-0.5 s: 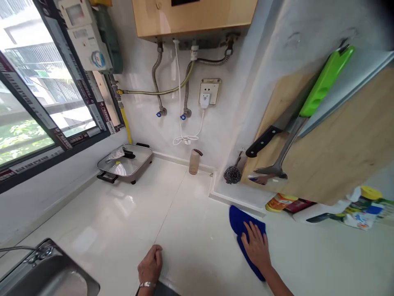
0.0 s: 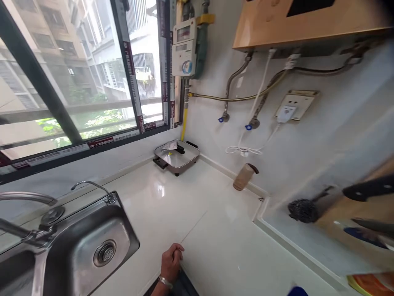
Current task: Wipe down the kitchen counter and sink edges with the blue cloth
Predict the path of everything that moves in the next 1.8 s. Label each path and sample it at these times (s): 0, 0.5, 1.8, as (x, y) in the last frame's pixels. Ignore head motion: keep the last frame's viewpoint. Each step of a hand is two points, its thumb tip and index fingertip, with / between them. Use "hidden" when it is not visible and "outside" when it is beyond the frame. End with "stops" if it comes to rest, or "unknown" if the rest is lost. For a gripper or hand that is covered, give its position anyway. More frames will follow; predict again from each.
blue cloth: (257, 271) (219, 253) (170, 242)
left hand: (177, 248)/(183, 252) (159, 259)/(167, 264) unknown

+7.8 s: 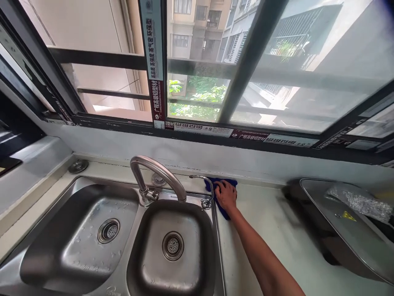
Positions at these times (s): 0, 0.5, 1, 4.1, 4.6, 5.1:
blue cloth: (222, 193) (238, 236) outside outside outside outside
right hand: (219, 187)/(216, 182) (235, 236)/(231, 222) outside unknown

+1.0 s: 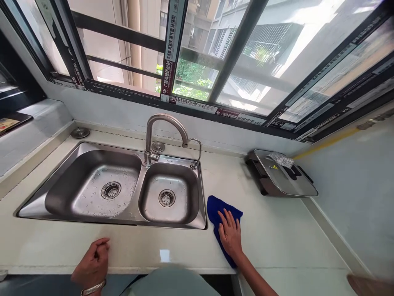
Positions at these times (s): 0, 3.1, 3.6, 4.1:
blue cloth: (223, 224) outside (16, 242) (88, 249)
left hand: (99, 247)/(104, 241) (22, 219)/outside (50, 221)/(20, 224) (107, 240)/(94, 227)

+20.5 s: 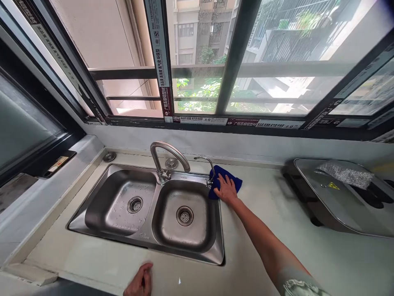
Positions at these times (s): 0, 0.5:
blue cloth: (224, 183) (224, 222)
right hand: (217, 189)/(217, 179) (223, 235)/(215, 223)

